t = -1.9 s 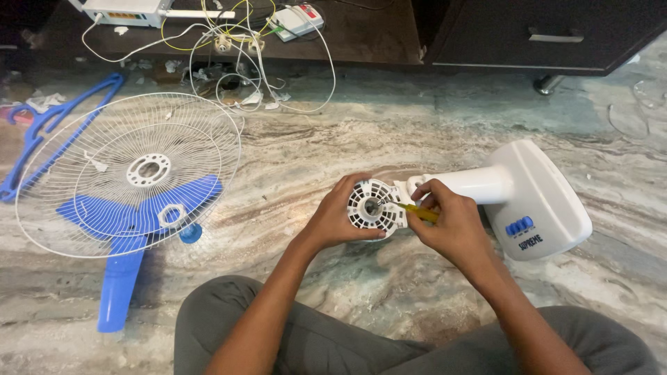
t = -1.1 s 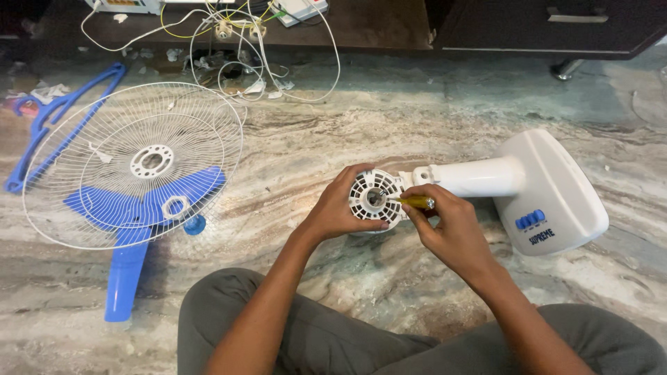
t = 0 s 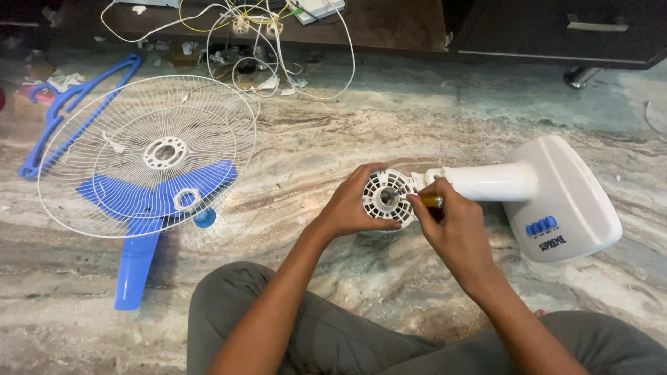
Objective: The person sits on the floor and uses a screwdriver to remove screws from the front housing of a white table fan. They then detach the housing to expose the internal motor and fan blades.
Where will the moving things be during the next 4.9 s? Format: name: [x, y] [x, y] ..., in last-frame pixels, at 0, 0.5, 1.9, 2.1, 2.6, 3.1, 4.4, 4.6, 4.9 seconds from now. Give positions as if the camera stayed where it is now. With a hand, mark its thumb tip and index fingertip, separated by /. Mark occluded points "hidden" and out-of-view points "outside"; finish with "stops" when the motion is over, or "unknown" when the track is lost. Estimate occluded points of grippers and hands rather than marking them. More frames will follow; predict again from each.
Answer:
yellow-handled screwdriver: [427, 201] [431, 199] [427, 187] [425, 188] [425, 189] [423, 191] [419, 187] [413, 189] [421, 188]
left hand: [398, 230]/[387, 166] [397, 229]/[386, 166] [399, 230]/[386, 167] [398, 230]/[386, 168] [397, 223]/[395, 181] [401, 207]/[391, 186] [394, 203]/[390, 184] [397, 199]/[390, 183] [403, 202]/[394, 185]
right hand: [410, 200]/[423, 199] [420, 205]/[422, 200] [410, 191]/[424, 182] [409, 193]/[418, 185] [416, 194]/[423, 175] [409, 192]/[421, 184] [415, 194]/[422, 175] [401, 193]/[414, 179] [404, 185]/[414, 176]

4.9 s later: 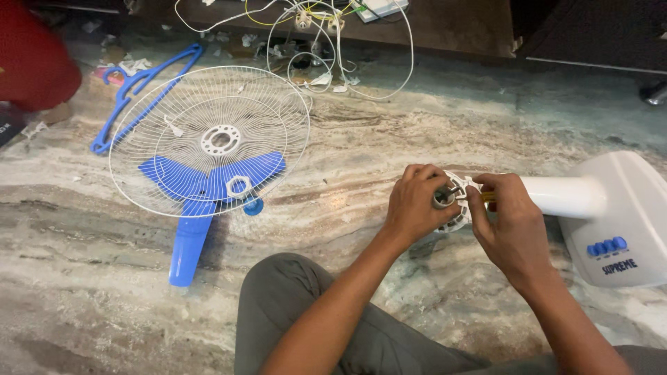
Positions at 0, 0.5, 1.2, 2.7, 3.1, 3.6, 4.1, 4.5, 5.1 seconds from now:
yellow-handled screwdriver: [486, 196] [477, 188] [484, 186] [482, 184] [513, 183] [478, 208] [467, 212] [474, 210] [474, 208]
left hand: [457, 208]/[449, 189] [456, 209]/[448, 193] [458, 211]/[448, 194] [456, 217]/[451, 187] [454, 217]/[451, 187] [451, 220]/[454, 171] [451, 224]/[442, 162] stops
right hand: [467, 191]/[480, 182] [467, 187]/[473, 175] [473, 187]/[478, 162] [483, 189]/[503, 162] [499, 187]/[526, 160] [459, 206]/[467, 195] stops

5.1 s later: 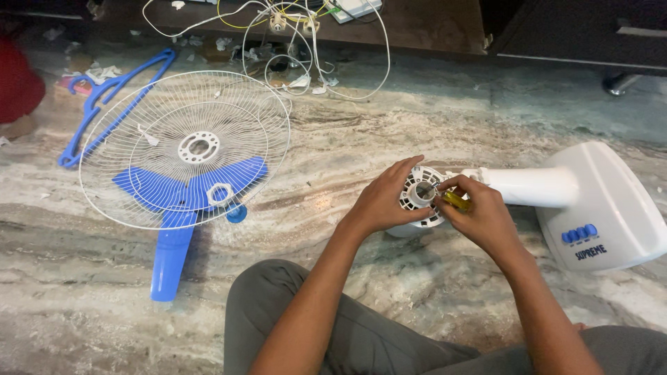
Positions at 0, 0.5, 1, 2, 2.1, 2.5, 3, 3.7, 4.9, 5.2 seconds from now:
yellow-handled screwdriver: [454, 200] [460, 196] [453, 198] [462, 193] [472, 190] [471, 200] [466, 193] [455, 192] [480, 179] [450, 185]
small metal screw: hidden hidden hidden [448, 186] [455, 182] [452, 181] [334, 171] [309, 184] [323, 182] [323, 182]
left hand: [432, 215]/[421, 156] [431, 215]/[420, 156] [433, 215]/[423, 156] [434, 216]/[424, 157] [440, 209]/[428, 157] [440, 190]/[437, 179] [335, 171]/[330, 166] [301, 184]/[301, 182] [424, 234]/[415, 159] [426, 234]/[417, 163]
right hand: [440, 204]/[444, 188] [439, 198]/[438, 186] [443, 200]/[440, 187] [441, 186]/[445, 183] [450, 181]/[445, 184] [450, 183]/[441, 185] [446, 181]/[451, 183] [437, 185]/[442, 188] [476, 171]/[471, 166] [436, 185]/[444, 169]

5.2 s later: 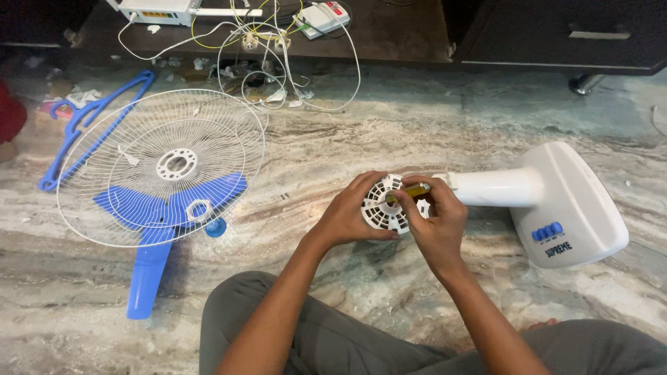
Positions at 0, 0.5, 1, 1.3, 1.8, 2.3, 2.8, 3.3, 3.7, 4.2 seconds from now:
yellow-handled screwdriver: [411, 193] [401, 190] [402, 188] [401, 187] [402, 187] [402, 187] [393, 177] [389, 182] [395, 176] [390, 182]
right hand: [397, 193]/[404, 178] [388, 189]/[398, 179] [389, 189]/[395, 180] [389, 187]/[396, 177] [392, 184]/[399, 177] [391, 183]/[399, 176] [382, 177]/[389, 171] [381, 193]/[376, 171] [386, 179]/[393, 159] [386, 181]/[390, 166]

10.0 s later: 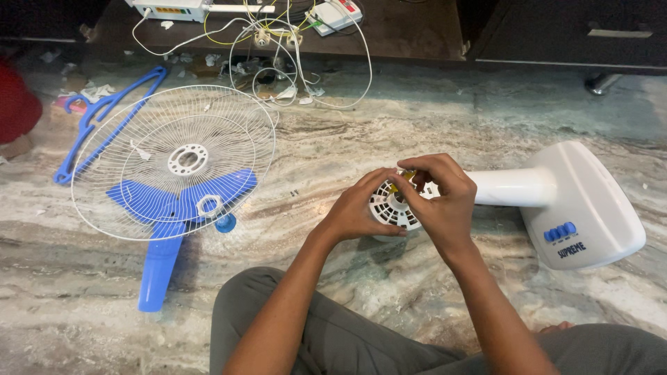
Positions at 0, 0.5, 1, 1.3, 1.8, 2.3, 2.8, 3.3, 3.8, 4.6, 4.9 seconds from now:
yellow-handled screwdriver: [399, 182] [397, 178] [401, 181] [403, 177] [399, 179] [401, 182] [460, 171] [446, 173] hidden hidden hidden
small metal screw: hidden hidden hidden hidden hidden [385, 199] [388, 196] [344, 175] [299, 193] [297, 195] hidden
left hand: [403, 240]/[395, 170] [403, 241]/[393, 170] [402, 241]/[394, 171] [403, 241]/[392, 169] [387, 214]/[384, 183] [385, 204]/[385, 196] [385, 202]/[385, 198] [343, 176]/[340, 171] [298, 190]/[294, 191] [294, 192]/[291, 192] [300, 180]/[295, 179]
right hand: [394, 176]/[400, 162] [405, 177]/[400, 152] [394, 178]/[403, 163] [407, 177]/[399, 152] [393, 180]/[393, 159] [401, 184]/[386, 158] [476, 146]/[481, 124] [433, 163]/[425, 150] [424, 173]/[417, 161] stops

